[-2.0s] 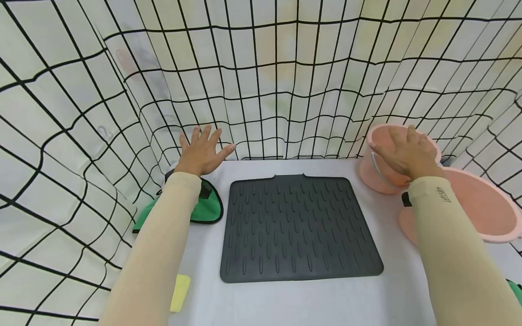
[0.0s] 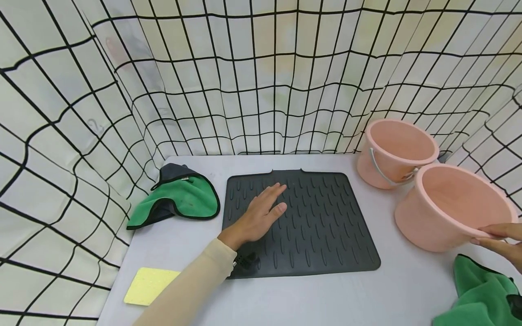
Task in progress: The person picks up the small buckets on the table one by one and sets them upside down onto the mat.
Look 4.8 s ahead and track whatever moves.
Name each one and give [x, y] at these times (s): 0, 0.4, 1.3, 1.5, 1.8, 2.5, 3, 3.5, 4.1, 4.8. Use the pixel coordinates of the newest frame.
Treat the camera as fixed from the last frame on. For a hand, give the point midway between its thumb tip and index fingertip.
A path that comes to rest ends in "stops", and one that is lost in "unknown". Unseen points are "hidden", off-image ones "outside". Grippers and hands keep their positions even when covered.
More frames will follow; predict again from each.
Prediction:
small pink plastic bucket: [452, 208] [439, 209] [341, 194] [333, 193] [326, 195] [315, 195] [306, 194] [301, 193] [291, 189] [278, 185]
left hand: [275, 194] [277, 198] [286, 206] [283, 205] [278, 202] [268, 198] [263, 195] [258, 194] [248, 191] [236, 187]
right hand: [456, 231] [459, 243] [368, 228] [356, 228] [343, 232] [324, 231] [315, 230] [308, 230] [296, 226] [286, 221]

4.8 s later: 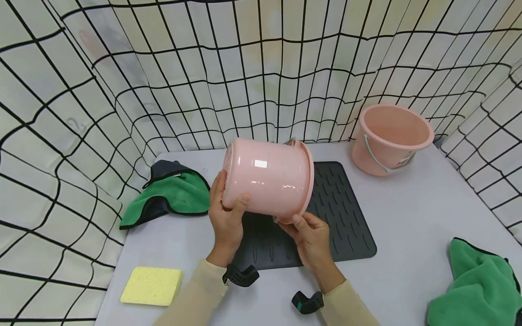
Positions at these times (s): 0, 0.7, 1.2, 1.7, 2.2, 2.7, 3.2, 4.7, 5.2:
small pink plastic bucket: [268, 178] [257, 175] [241, 163] [233, 153] [235, 154] [236, 156] [244, 167] [245, 171] [245, 172]
left hand: [226, 182] [216, 178] [207, 166] [213, 156] [224, 161] [228, 164] [235, 173] [236, 169] [237, 168]
right hand: [279, 214] [271, 211] [299, 220] [336, 237] [341, 242] [342, 243] [343, 243] [346, 244] unknown

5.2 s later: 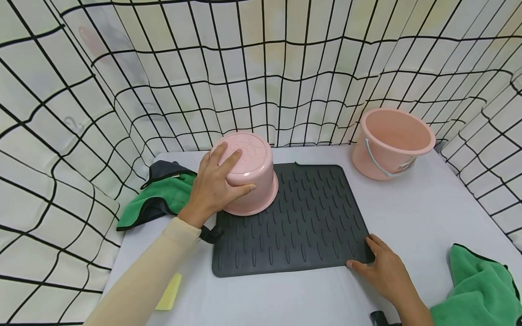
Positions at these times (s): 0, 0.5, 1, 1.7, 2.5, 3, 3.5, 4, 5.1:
left hand: [237, 170] [237, 169] [238, 171] [239, 173] [240, 173] [239, 172] [262, 165] [309, 167] [346, 168]

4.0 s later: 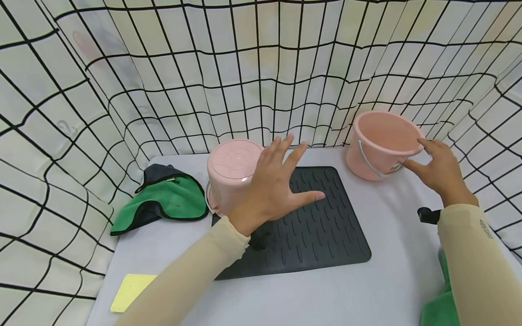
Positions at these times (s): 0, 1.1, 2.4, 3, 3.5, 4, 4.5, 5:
small pink plastic bucket: [384, 146] [380, 146] [372, 177] [370, 179] [364, 180] [358, 181] [354, 180] [351, 180]
left hand: [303, 168] [339, 169] [323, 177] [319, 180] [311, 182] [307, 183] stops
right hand: [398, 148] [396, 155] [396, 195] [393, 199] [385, 203] [379, 203] [374, 206] [370, 208]

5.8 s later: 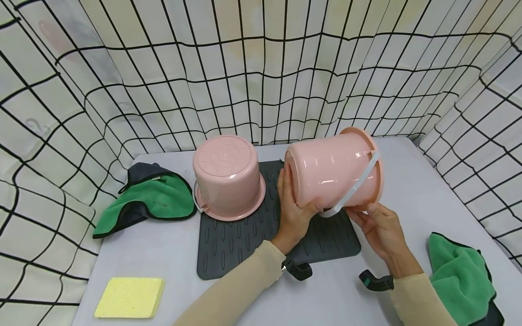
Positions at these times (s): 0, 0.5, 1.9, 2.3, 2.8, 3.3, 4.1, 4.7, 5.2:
small pink plastic bucket: [334, 171] [333, 172] [321, 167] [320, 165] [321, 160] [316, 159] [312, 156] stops
left hand: [292, 179] [291, 178] [280, 169] [282, 162] [290, 155] unknown
right hand: [348, 204] [345, 204] [339, 205] [341, 204] [335, 204] [327, 207] [330, 229] [333, 257] [336, 256]

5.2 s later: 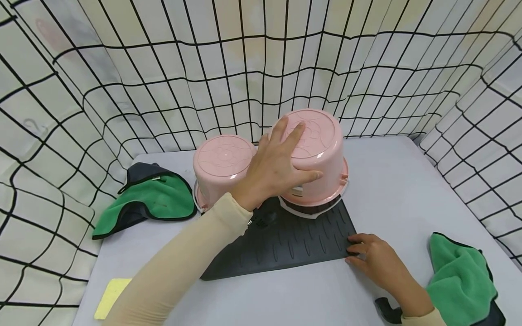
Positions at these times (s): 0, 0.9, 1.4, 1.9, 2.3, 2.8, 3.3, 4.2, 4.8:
small pink plastic bucket: [311, 158] [305, 162] [305, 164] stops
left hand: [301, 148] [300, 152] [301, 155] [304, 156] [306, 156] [305, 156] [304, 156] [255, 172] unknown
right hand: [337, 256] [336, 252] [336, 252] [336, 252] [336, 251] [335, 252] [334, 252] [333, 216] unknown

